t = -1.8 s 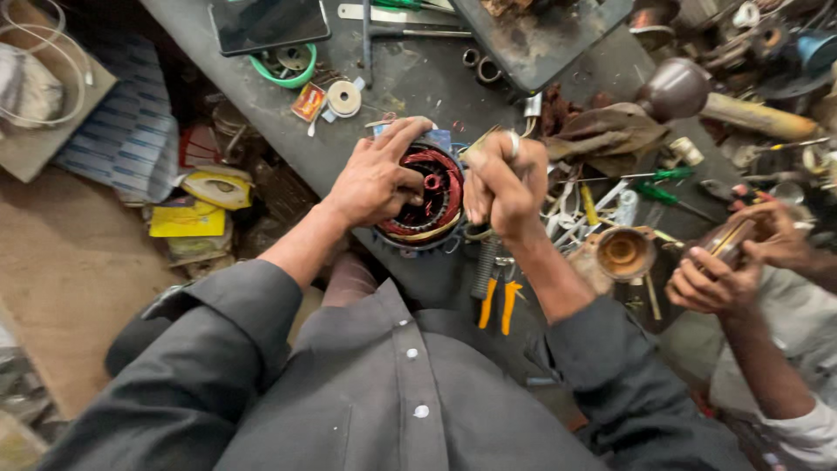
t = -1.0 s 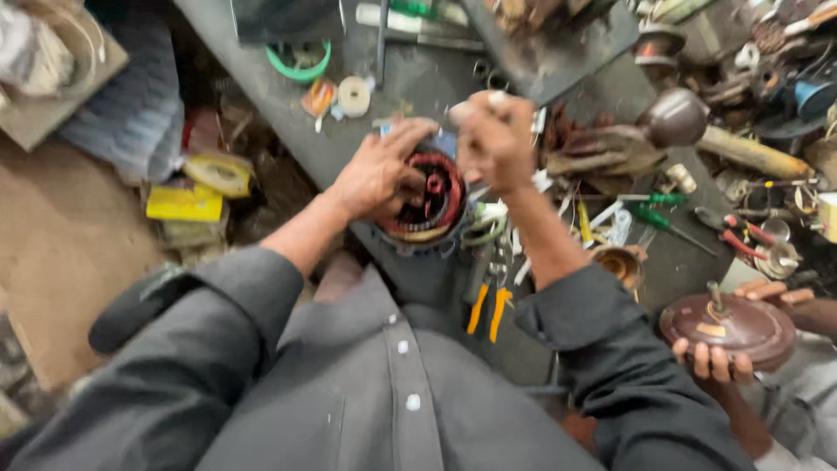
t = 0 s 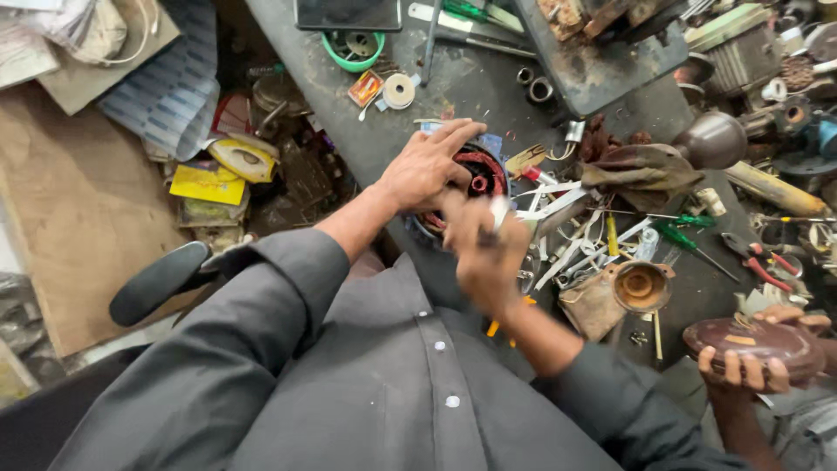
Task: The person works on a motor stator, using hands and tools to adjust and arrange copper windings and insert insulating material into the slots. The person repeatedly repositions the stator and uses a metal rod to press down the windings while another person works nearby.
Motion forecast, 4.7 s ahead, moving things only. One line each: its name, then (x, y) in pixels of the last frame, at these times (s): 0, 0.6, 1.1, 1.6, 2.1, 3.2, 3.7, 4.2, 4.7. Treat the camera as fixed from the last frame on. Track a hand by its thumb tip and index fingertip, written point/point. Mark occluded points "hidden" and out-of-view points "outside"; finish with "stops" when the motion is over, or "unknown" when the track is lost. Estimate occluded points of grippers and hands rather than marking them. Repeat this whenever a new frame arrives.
long flat metal file: (489, 238) (642, 251) (548, 261) stops
left hand: (454, 200)/(459, 191) (454, 198)/(458, 193) (431, 261)/(437, 262) (419, 256)/(431, 241) (429, 234)/(433, 233) (433, 195)/(440, 174) (430, 211)/(428, 200) (476, 211)/(486, 208) (423, 181)/(432, 169)
right hand: (459, 188)/(461, 230) (581, 253)/(584, 262) (478, 269)/(476, 250) (450, 246)/(461, 240) (467, 249)/(470, 232) (483, 264)/(483, 261) (466, 232)/(489, 201) (554, 244)/(568, 232) (545, 313)/(548, 310)

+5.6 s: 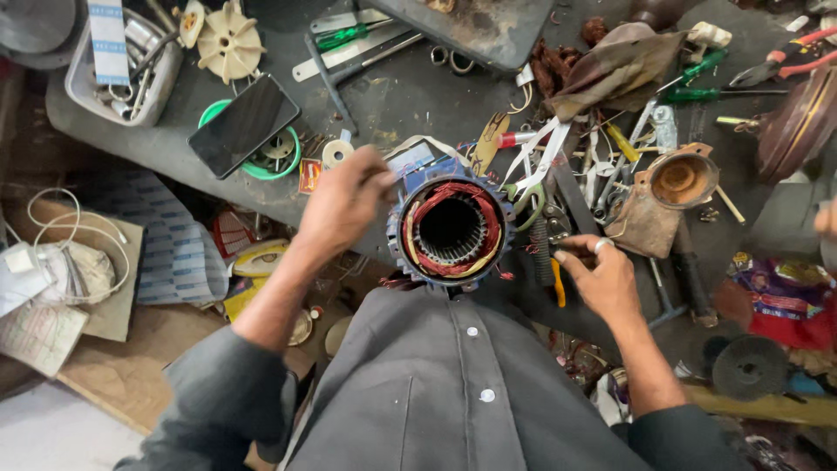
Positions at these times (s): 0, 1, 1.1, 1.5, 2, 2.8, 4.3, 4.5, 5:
left hand: (391, 181)/(387, 183) (373, 238)/(344, 197) (381, 228)/(364, 193) (393, 222)/(404, 213) (397, 189)/(395, 176) (397, 289)/(383, 268) (440, 295)/(435, 289) (433, 296)/(425, 292) (466, 297)/(454, 279)
right hand: (562, 256)/(568, 244) (561, 263)/(567, 249) (555, 265)/(562, 250) (560, 267)/(567, 252) (552, 275)/(559, 260) (565, 282)/(571, 264) (488, 306)/(477, 291) (471, 319)/(458, 300) (503, 306)/(483, 292)

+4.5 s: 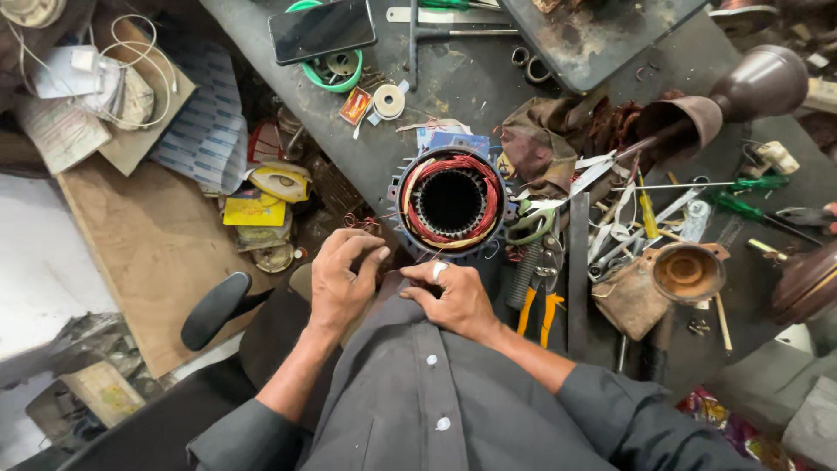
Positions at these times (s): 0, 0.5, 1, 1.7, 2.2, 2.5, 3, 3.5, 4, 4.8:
left hand: (383, 247)/(379, 240) (415, 273)/(415, 254) (405, 243)/(399, 233) (367, 182)/(365, 176) (381, 218)/(378, 206) (372, 184)/(376, 175) (428, 201)/(380, 165) (427, 179)/(404, 140) (418, 173)/(402, 132) (420, 172)/(405, 139)
right hand: (406, 292)/(406, 271) (443, 300)/(432, 277) (477, 278)/(470, 261) (476, 440)/(437, 393) (619, 232)/(611, 212) (598, 245)/(591, 229) (551, 217)/(561, 193) (464, 167)/(477, 142) (424, 114)/(428, 126) (412, 133)/(407, 107)

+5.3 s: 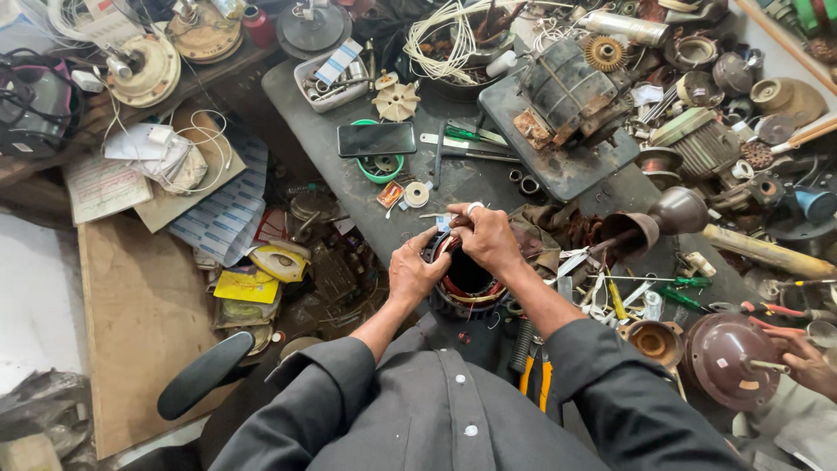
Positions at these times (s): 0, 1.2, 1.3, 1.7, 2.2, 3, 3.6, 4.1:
blue motor stator with copper windings: (466, 272) (473, 264) (475, 259) (472, 256) (468, 269) (452, 275) (449, 279) (453, 283)
left hand: (448, 251)/(436, 225) (452, 232)/(449, 225) (450, 232)/(450, 226) (439, 216)/(450, 223) (410, 271)/(434, 225) (423, 265)/(445, 226) (450, 245)/(489, 240) (470, 255)/(506, 268)
right hand: (459, 226)/(451, 205) (455, 232)/(482, 203) (454, 230)/(478, 202) (560, 306)/(581, 301) (520, 318)/(546, 312) (471, 296)/(505, 285) (450, 307)/(495, 333) (430, 316)/(450, 325)

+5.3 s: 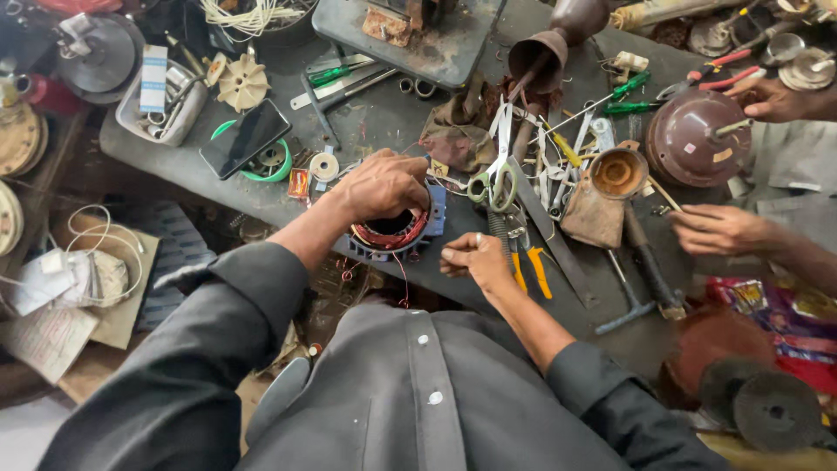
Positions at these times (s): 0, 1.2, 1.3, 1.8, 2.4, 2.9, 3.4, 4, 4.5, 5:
blue motor stator with copper windings: (395, 220) (372, 204) (373, 204) (374, 203) (355, 211) (367, 211) stops
tan sandpaper strip: (438, 167) (438, 167) (438, 167) (438, 167) (438, 167) (438, 167) (438, 167) (438, 167) (462, 191) (477, 232)
left hand: (417, 211)/(423, 210) (360, 253)/(354, 248) (357, 255)/(352, 252) (356, 249)/(357, 243) (370, 266)/(366, 242) (392, 303)/(381, 296) (397, 299)/(392, 294) (393, 292)/(385, 287) (380, 306)/(370, 294) (446, 237)/(446, 211)
right hand: (447, 251)/(448, 251) (373, 249)/(384, 241) (371, 247)/(384, 241) (369, 249)/(382, 244) (409, 235)/(390, 231) (402, 277)/(403, 257) (399, 215)/(403, 212) (485, 187)/(475, 171) (499, 216)/(492, 211) (480, 254)/(479, 215)

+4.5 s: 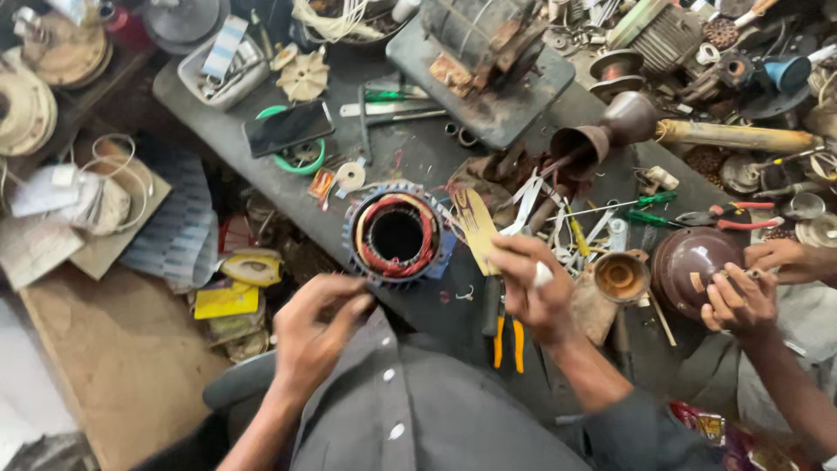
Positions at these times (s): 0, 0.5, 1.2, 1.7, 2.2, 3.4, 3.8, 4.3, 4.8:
tan sandpaper strip: (477, 230) (474, 271) (429, 248) (436, 252) (439, 240) (477, 335) (419, 315) (438, 269) (450, 241)
left hand: (363, 301)/(358, 287) (446, 265)/(455, 242) (424, 252)/(434, 247) (424, 243)/(449, 240) (432, 229)/(443, 226) (442, 314)/(472, 310) (389, 310)/(404, 300) (393, 331)/(397, 314) (395, 287)/(405, 267)
right hand: (502, 266)/(496, 259) (469, 292)/(483, 257) (434, 259)/(441, 247) (435, 268)/(453, 249) (449, 256)/(457, 245) (475, 334)/(491, 311) (436, 304)/(439, 293) (444, 319)/(435, 289) (481, 248)/(468, 239)

